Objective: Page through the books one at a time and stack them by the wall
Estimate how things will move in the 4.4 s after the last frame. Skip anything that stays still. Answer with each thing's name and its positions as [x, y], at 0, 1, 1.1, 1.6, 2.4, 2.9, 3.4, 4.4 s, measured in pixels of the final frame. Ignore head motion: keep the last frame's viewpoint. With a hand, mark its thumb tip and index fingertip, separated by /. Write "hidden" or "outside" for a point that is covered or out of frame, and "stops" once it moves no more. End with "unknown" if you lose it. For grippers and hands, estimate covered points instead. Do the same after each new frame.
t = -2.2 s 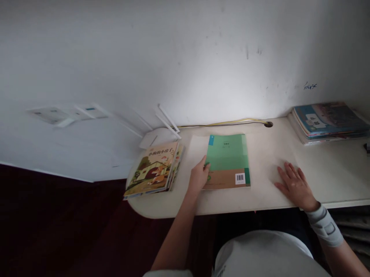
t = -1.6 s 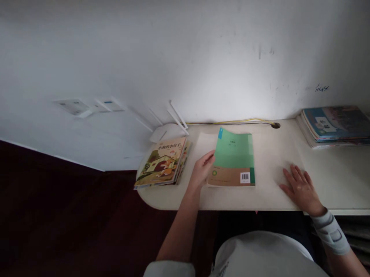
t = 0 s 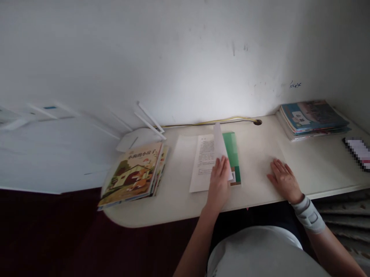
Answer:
green biology textbook: [215, 161] [225, 160] [225, 161] [226, 161] [231, 160] stops
clear plastic book cover: [256, 156] [256, 156] [256, 156] [271, 154] [273, 155] [272, 154] [272, 155] [259, 156]
left hand: [228, 176]/[231, 159] [265, 174]/[262, 162] [265, 174]/[262, 162] [262, 171]/[261, 161] [271, 180]/[273, 165] [260, 162]/[255, 149] [264, 170]/[258, 155] [194, 160]/[189, 152]
right hand: [270, 175]/[270, 164] [269, 167]/[273, 158] [270, 167]/[273, 159] [277, 165]/[272, 162] [278, 164]/[272, 160] [275, 167]/[271, 160] [272, 167]/[272, 159] [249, 171]/[247, 157]

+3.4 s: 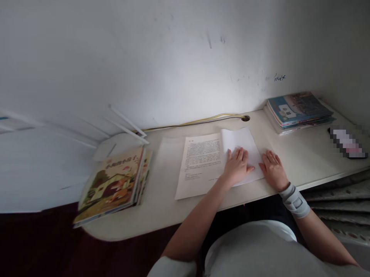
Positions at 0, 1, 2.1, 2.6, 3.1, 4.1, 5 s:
green biology textbook: [219, 162] [219, 161] [234, 155] [235, 154] [238, 154] [234, 160] [234, 159]
clear plastic book cover: [260, 151] [247, 154] [260, 147] [261, 148] [262, 148] [262, 151] [265, 151]
left hand: [253, 166]/[247, 152] [180, 163]/[174, 155] [193, 156]/[193, 155] [201, 152]/[205, 154] unknown
right hand: [261, 163]/[261, 155] [238, 169]/[236, 155] [254, 165]/[252, 150] [254, 165]/[251, 150] [254, 165]/[251, 149] [255, 170]/[252, 153] [256, 183]/[249, 173]

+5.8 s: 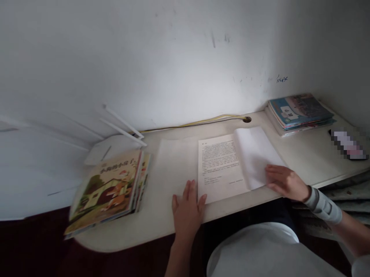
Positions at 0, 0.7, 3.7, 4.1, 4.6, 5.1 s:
green biology textbook: [237, 163] [227, 167] [264, 158] [256, 165] [259, 164] [262, 164]
clear plastic book cover: [267, 152] [241, 162] [216, 219] [207, 182] stops
left hand: [203, 195]/[194, 180] [238, 194]/[230, 172] [178, 203]/[188, 192] [172, 187]/[179, 181] [160, 188]/[168, 178] [253, 186]/[243, 168]
right hand: [271, 179]/[266, 172] [257, 148]/[240, 150] [272, 137]/[268, 133] [235, 181]/[230, 167] [238, 175]/[234, 161] [275, 157]/[277, 152]

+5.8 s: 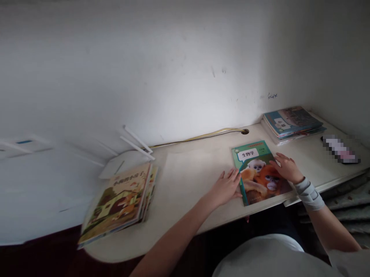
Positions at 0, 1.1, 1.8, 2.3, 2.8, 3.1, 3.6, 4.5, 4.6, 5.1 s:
green biology textbook: [261, 172] [257, 171] [255, 172] [249, 175] [243, 176] [248, 173] [247, 174] [253, 177] [254, 176] [247, 175]
clear plastic book cover: [210, 177] [210, 177] [203, 179] [199, 183] [195, 188] stops
left hand: [242, 195]/[242, 177] [260, 160]/[261, 163] [235, 173]/[230, 170] [217, 185]/[205, 175] [213, 186]/[205, 175] [217, 187]/[206, 175] [214, 187]/[206, 175] [215, 185]/[207, 177] [215, 185]/[209, 177] [216, 186]/[211, 177]
right hand: [271, 162]/[272, 161] [266, 168]/[258, 157] [241, 182]/[238, 163] [222, 189]/[222, 174] [237, 221]/[225, 205] [230, 207]/[226, 199] [234, 215]/[229, 203] [226, 159]/[223, 151] [227, 160]/[224, 154] [219, 152]/[217, 149]

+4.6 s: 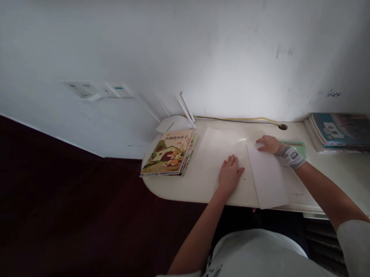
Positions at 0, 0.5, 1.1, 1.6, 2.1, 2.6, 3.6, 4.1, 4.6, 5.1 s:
green biology textbook: [281, 174] [275, 170] [276, 169] [277, 170] [277, 170] [276, 171] [269, 171] [271, 170] [291, 173] [289, 171]
clear plastic book cover: [231, 164] [231, 164] [232, 164] [232, 165] [234, 160] [241, 162] [230, 164] [232, 164] [294, 171] [299, 172]
left hand: [242, 168]/[238, 159] [244, 169]/[240, 159] [239, 171]/[240, 160] [234, 188]/[236, 173] [236, 190]/[238, 175] [270, 199]/[273, 185] [261, 199]/[260, 183] [227, 164]/[229, 166] [294, 142]/[291, 130] [320, 161]/[310, 145]
right hand: [258, 149]/[256, 143] [252, 139]/[251, 135] [256, 192]/[250, 183] [249, 200]/[241, 180] [241, 195]/[241, 176] [265, 143]/[265, 133] [249, 154]/[250, 142] [260, 143]/[263, 135] unknown

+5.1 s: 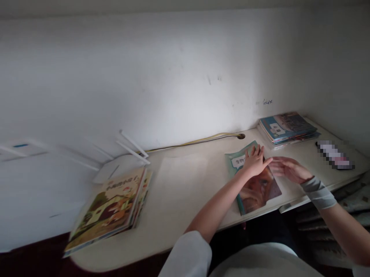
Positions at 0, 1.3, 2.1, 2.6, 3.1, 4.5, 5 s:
green biology textbook: [253, 177] [253, 177] [255, 182] [244, 178] [244, 179] stops
clear plastic book cover: [254, 177] [253, 177] [255, 182] [244, 176] stops
left hand: [272, 159]/[264, 147] [256, 164]/[249, 148] [232, 164]/[226, 160] [243, 191]/[241, 177] [207, 170]/[204, 174] [251, 189]/[240, 171] [243, 187]/[239, 172]
right hand: [280, 159]/[271, 160] [260, 204]/[264, 212] [279, 186]/[283, 174] [253, 158]/[253, 149] [260, 153]/[264, 153] [258, 149]/[259, 148] [238, 193]/[235, 174]

